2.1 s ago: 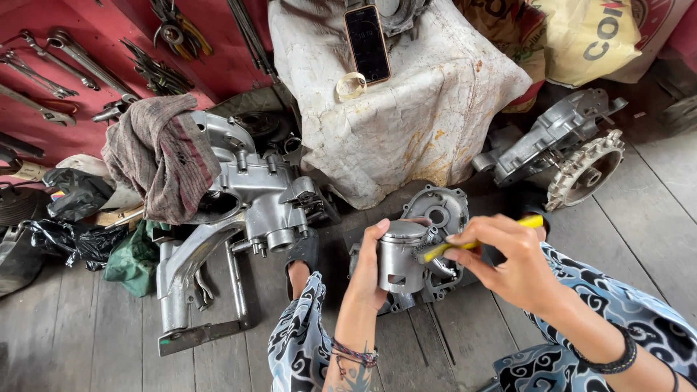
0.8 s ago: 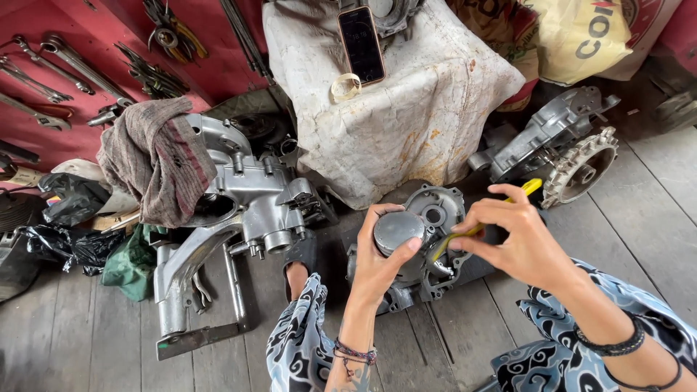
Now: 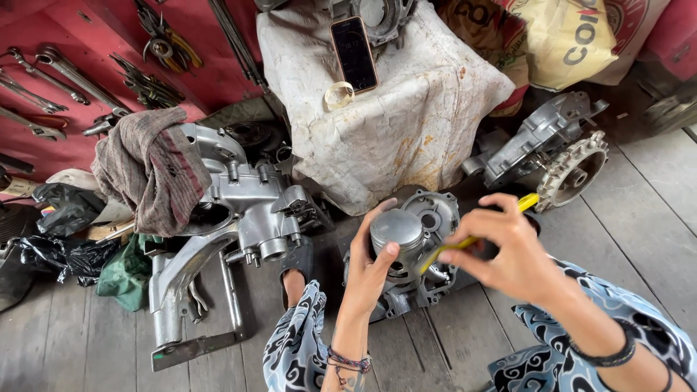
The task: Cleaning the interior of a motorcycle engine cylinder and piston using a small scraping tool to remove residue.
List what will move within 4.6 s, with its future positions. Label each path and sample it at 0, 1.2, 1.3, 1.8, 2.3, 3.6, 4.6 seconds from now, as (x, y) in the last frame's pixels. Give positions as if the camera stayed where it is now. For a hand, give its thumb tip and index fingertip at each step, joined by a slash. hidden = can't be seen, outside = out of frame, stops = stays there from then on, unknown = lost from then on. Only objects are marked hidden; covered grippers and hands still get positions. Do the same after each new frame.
silver metal piston: (399, 245) (385, 251) (383, 251) (380, 249) (372, 244) (395, 239) (392, 241)
yellow-handled wire brush: (478, 232) (475, 231) (469, 235) (473, 233) (462, 245) (477, 230) (469, 231)
left hand: (399, 241)/(395, 202) (391, 247)/(382, 214) (387, 246)/(379, 214) (384, 241)/(373, 211) (380, 234)/(355, 212) (390, 234)/(385, 201) (361, 245)/(376, 192)
right hand: (444, 261)/(455, 251) (434, 268)/(446, 253) (427, 273)/(440, 259) (426, 268)/(437, 257) (410, 280)/(426, 272) (427, 262)/(441, 252) (434, 262)/(446, 249)

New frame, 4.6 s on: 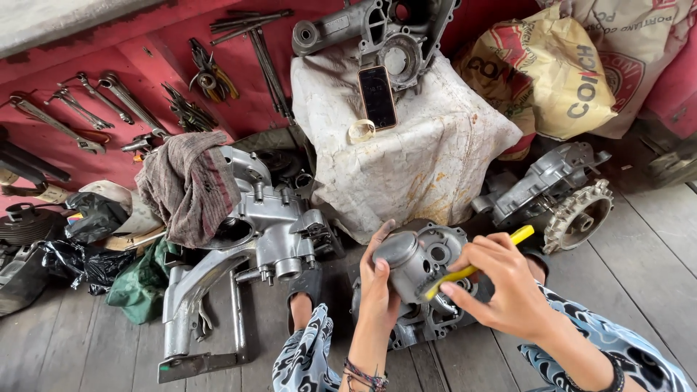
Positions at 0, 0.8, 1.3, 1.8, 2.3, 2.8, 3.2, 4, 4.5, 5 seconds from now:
yellow-handled wire brush: (478, 261) (482, 257) (475, 261) (484, 250) (486, 251) (474, 264) (489, 249) (480, 259) (484, 255) (487, 253)
left hand: (380, 266)/(393, 223) (400, 256)/(399, 224) (399, 255)/(411, 237) (392, 253)/(404, 227) (395, 257)/(408, 230) (415, 271)/(390, 224) (379, 253)/(400, 229) (396, 255)/(403, 229) (400, 261)/(405, 232) (404, 261)/(413, 239)
right hand: (445, 288)/(456, 278) (444, 287)/(462, 273) (437, 293)/(455, 279) (440, 280)/(460, 267) (441, 274)/(461, 264) (431, 290)/(453, 278) (441, 272)/(460, 263) (433, 283)/(451, 272) (441, 279)/(458, 269) (432, 297)/(453, 285)

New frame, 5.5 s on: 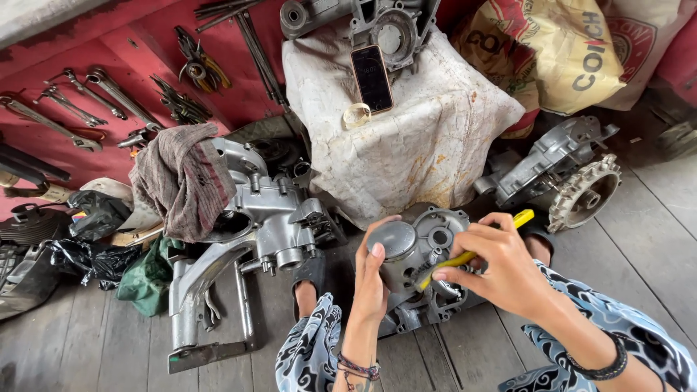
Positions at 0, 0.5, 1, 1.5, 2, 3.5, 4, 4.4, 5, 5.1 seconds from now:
silver metal piston: (397, 256) (403, 273) (401, 272) (395, 276) (398, 275) (399, 261) (394, 252) stops
yellow-handled wire brush: (476, 249) (476, 243) (469, 259) (477, 240) (475, 244) (476, 254) (471, 255) (486, 246) (482, 252) (491, 241)
left hand: (392, 247)/(414, 228) (376, 241)/(418, 236) (373, 237)/(416, 239) (374, 258)/(410, 242) (384, 260)/(416, 242) (386, 244)/(398, 223) (388, 247)/(384, 219) stops
right hand: (444, 267)/(462, 257) (436, 271)/(461, 262) (435, 293)/(456, 280) (442, 270)/(460, 261) (442, 274)/(460, 264) (444, 282)/(466, 269) (434, 287)/(456, 273) (448, 277)/(470, 266) (438, 281)/(463, 270) (450, 266)/(475, 259)

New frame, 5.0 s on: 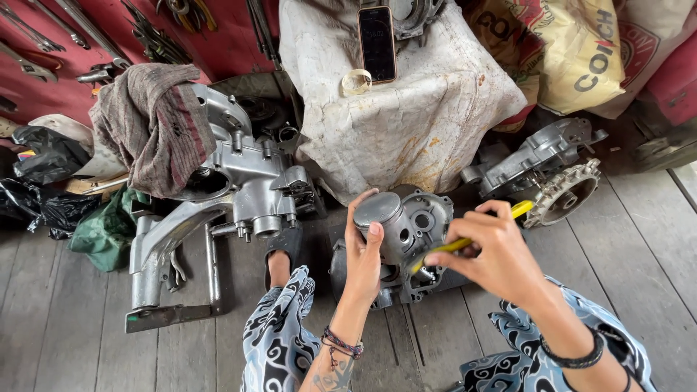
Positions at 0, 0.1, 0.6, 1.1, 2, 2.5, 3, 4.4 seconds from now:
silver metal piston: (386, 228) (385, 228) (386, 227) (393, 231) (405, 231) stops
yellow-handled wire brush: (472, 236) (483, 225) (477, 232) (515, 216) (497, 227) (490, 232) (477, 238) (512, 224)
left hand: (375, 221)/(376, 192) (375, 221)/(376, 191) (382, 221)/(379, 192) (371, 224)/(386, 190) (389, 223)/(392, 194) (387, 223)/(389, 194) (382, 222)/(383, 194) (380, 226)/(390, 192)
right hand: (424, 261)/(450, 252) (438, 247)/(464, 242) (429, 255)/(457, 249) (459, 226)/(487, 228) (460, 219)/(477, 249) (453, 224)/(466, 251) (440, 233)/(451, 256) (483, 209)/(498, 242)

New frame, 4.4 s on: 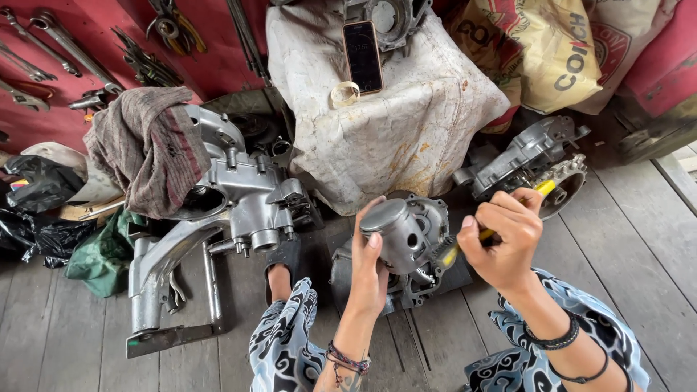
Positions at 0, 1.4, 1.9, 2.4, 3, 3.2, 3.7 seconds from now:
silver metal piston: (394, 236) (407, 248) (413, 260) (412, 264) (407, 256) (418, 266) (415, 260)
yellow-handled wire brush: (497, 223) (483, 238) (486, 230) (488, 228) (481, 240) (490, 231) (486, 237)
left hand: (371, 233)/(380, 199) (398, 245)/(408, 218) (400, 243)/(412, 226) (398, 246)/(415, 230) (386, 230)/(418, 223) (399, 238)/(423, 230) (408, 239)/(414, 231)
right hand: (468, 211)/(485, 241) (449, 231)/(459, 256) (455, 224)/(464, 250) (457, 220)/(470, 247) (454, 230)/(469, 257) (464, 219)/(478, 247) (455, 227)/(466, 253)

